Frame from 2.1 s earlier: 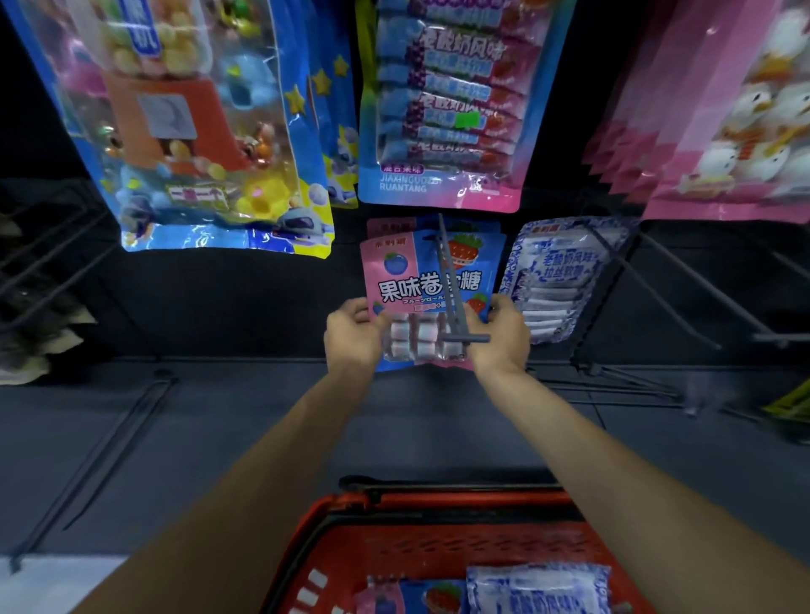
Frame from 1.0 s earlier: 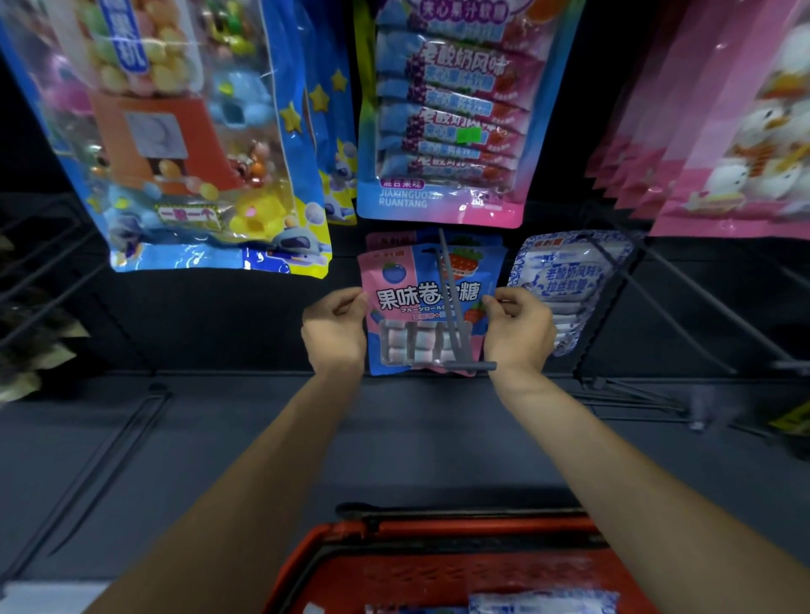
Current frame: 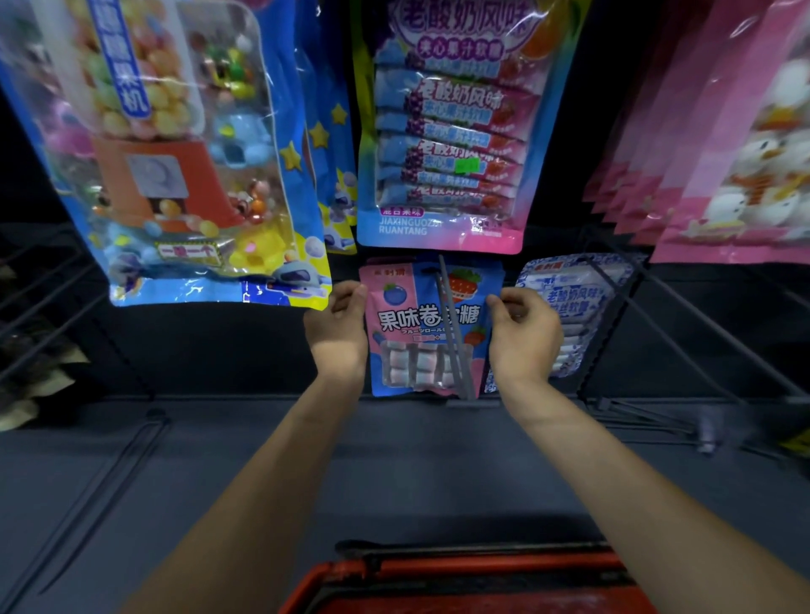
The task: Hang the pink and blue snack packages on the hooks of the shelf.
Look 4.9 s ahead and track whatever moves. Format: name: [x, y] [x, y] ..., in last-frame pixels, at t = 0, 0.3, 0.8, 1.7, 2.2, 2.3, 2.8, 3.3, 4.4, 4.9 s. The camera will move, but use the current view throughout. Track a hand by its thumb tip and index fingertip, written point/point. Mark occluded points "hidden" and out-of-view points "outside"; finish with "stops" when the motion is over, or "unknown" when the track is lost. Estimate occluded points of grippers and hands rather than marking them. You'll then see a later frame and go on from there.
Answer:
left hand: [360, 292]/[363, 292] [365, 290]/[365, 292] [364, 293]/[363, 292] outside/[411, 580] outside outside outside outside outside [416, 522]/[418, 520]
right hand: [496, 293]/[496, 295] [501, 294]/[501, 297] [497, 297]/[506, 298] outside/[495, 520] outside outside outside outside outside/[688, 602] [592, 585]/[571, 555]

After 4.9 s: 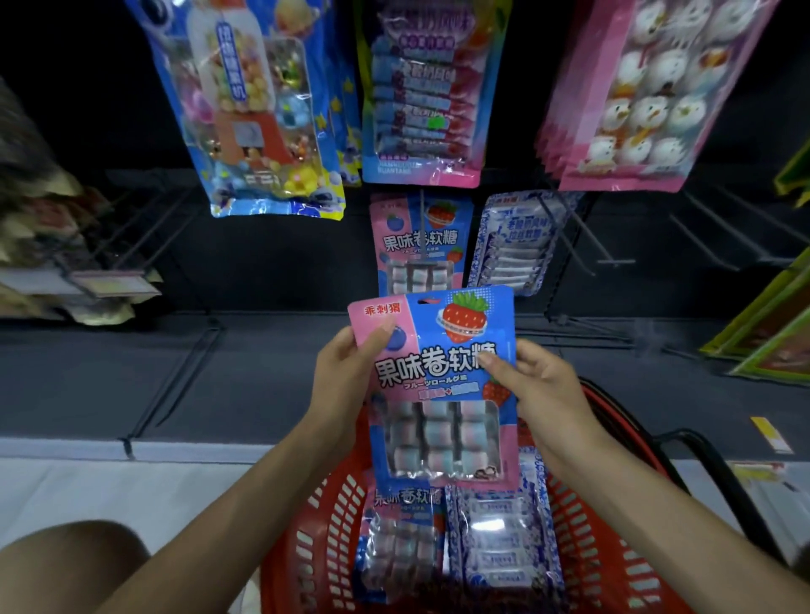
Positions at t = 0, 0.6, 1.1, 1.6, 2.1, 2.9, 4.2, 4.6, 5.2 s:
pink and blue snack package: [439, 387] [427, 363] [427, 363] [420, 338] [420, 301] [419, 263] [423, 258] stops
left hand: [392, 324]/[396, 334] [386, 298]/[390, 318] [383, 295]/[378, 315] [377, 266]/[372, 274] [379, 238]/[376, 255] [377, 227]/[370, 234] [378, 211]/[374, 213] stops
right hand: [484, 358]/[477, 348] [469, 326]/[468, 320] [463, 320]/[463, 318] [449, 291]/[454, 298] [448, 256]/[460, 272] [446, 244]/[454, 248] [470, 213]/[474, 214] [464, 214]/[465, 213] [463, 210]/[467, 207]

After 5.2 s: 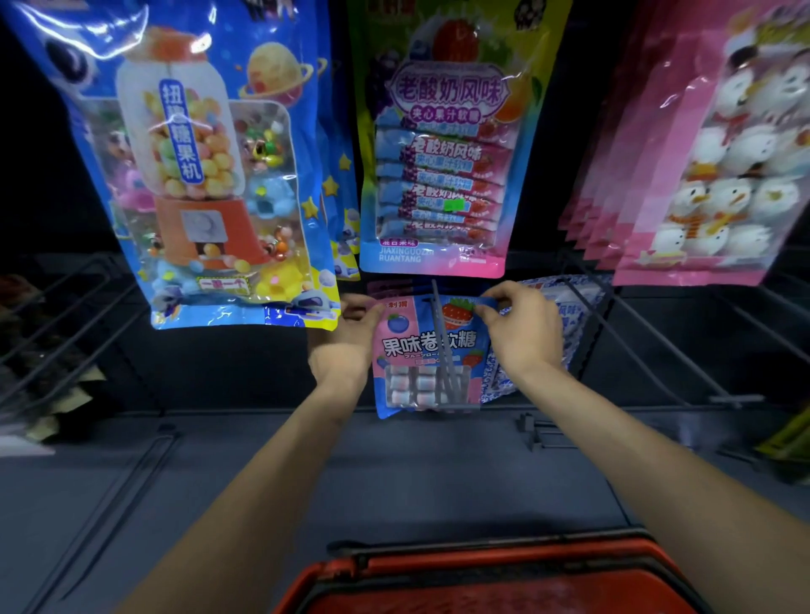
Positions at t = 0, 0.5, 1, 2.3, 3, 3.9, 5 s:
pink and blue snack package: outside outside outside outside outside outside [448, 487]
left hand: [381, 305]/[373, 308] [383, 377]/[375, 371] outside/[403, 585] outside outside [511, 610]/outside [397, 413]/[383, 425]
right hand: [481, 301]/[486, 297] [495, 370]/[504, 338] outside/[473, 533] outside outside outside/[599, 558] [530, 411]/[541, 418]

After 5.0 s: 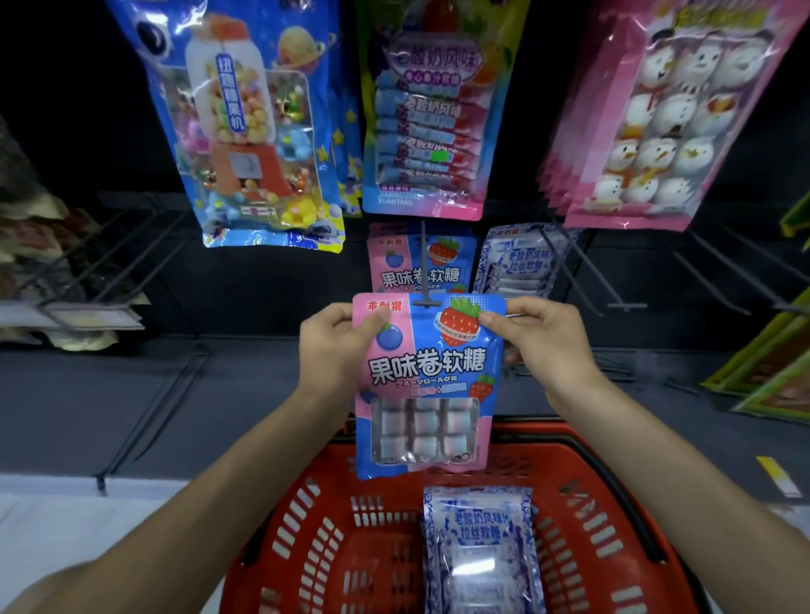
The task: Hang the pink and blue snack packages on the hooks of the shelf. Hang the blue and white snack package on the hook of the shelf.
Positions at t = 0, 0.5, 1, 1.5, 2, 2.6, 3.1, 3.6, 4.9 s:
pink and blue snack package: [427, 382] [426, 374] [419, 353] [421, 318] [420, 298] stops
left hand: [385, 313]/[375, 323] [384, 310]/[376, 319] [376, 277]/[374, 285] [381, 255]/[374, 262] [382, 244]/[374, 254] [382, 245]/[373, 250] [371, 273]/[361, 268] [398, 378]/[394, 360] [342, 572]/[344, 535]
right hand: [483, 315]/[490, 320] [478, 307]/[480, 309] [456, 271]/[463, 282] [460, 250]/[471, 260] [462, 251]/[469, 256] [472, 252]/[473, 253] [479, 274]/[487, 266] [474, 393]/[483, 368] [474, 569]/[528, 540]

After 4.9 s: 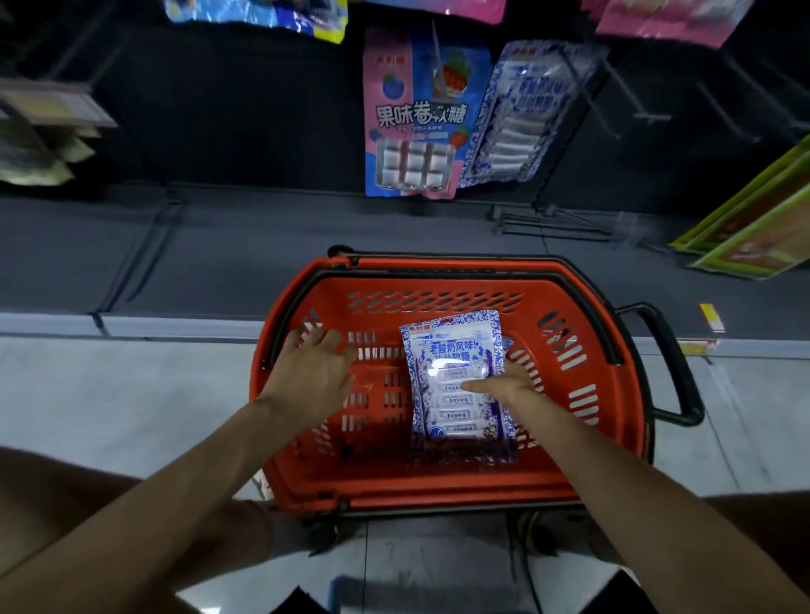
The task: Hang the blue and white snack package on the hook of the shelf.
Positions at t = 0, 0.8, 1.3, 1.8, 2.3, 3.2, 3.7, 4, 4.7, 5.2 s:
blue and white snack package: [457, 377] [490, 344] [532, 293] [548, 295] [552, 282] [545, 258] [537, 204] [536, 178] [532, 133] [535, 131]
left hand: [351, 375]/[350, 351] [487, 261]/[487, 265] [576, 215]/[545, 214] [609, 167]/[543, 215] [571, 158]/[554, 168] [555, 121]/[514, 128] [534, 85]/[510, 109] [528, 72]/[503, 84] [522, 67]/[497, 59] [535, 96]/[496, 59]
right hand: [458, 380]/[502, 363] [528, 357]/[518, 323] [618, 235]/[630, 230] [669, 197]/[653, 196] [652, 176]/[654, 173] [625, 135]/[643, 159] [603, 92]/[615, 115] [595, 83]/[606, 100] [588, 75]/[604, 90] [599, 80]/[608, 87]

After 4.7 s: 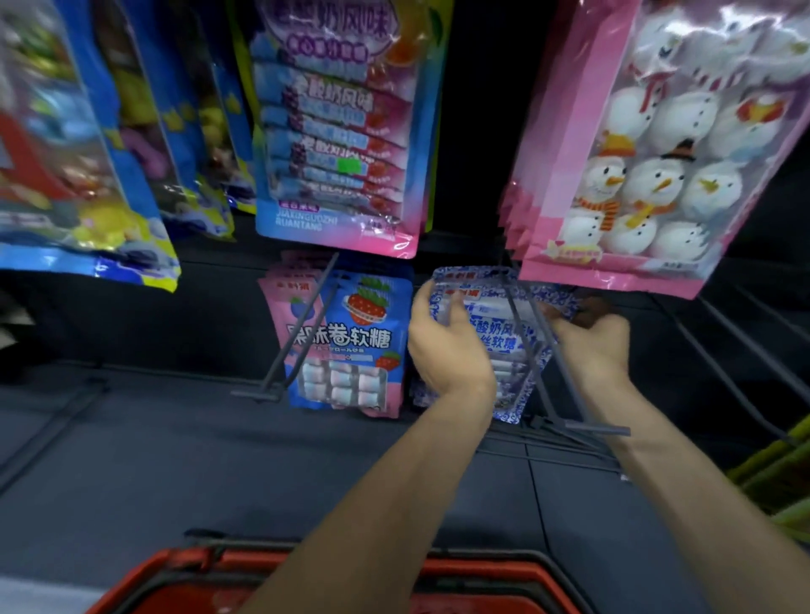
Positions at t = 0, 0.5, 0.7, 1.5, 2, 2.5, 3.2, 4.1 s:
left hand: [453, 294]/[428, 282] [472, 325]/[422, 285] [476, 331]/[421, 286] [462, 333]/[420, 289] [476, 349]/[435, 309] [471, 533]/[466, 434] outside outside
right hand: [540, 301]/[562, 319] [555, 306]/[568, 314] [558, 325]/[565, 316] [552, 332]/[559, 307] [539, 363]/[563, 330] [515, 503]/[542, 446] outside outside

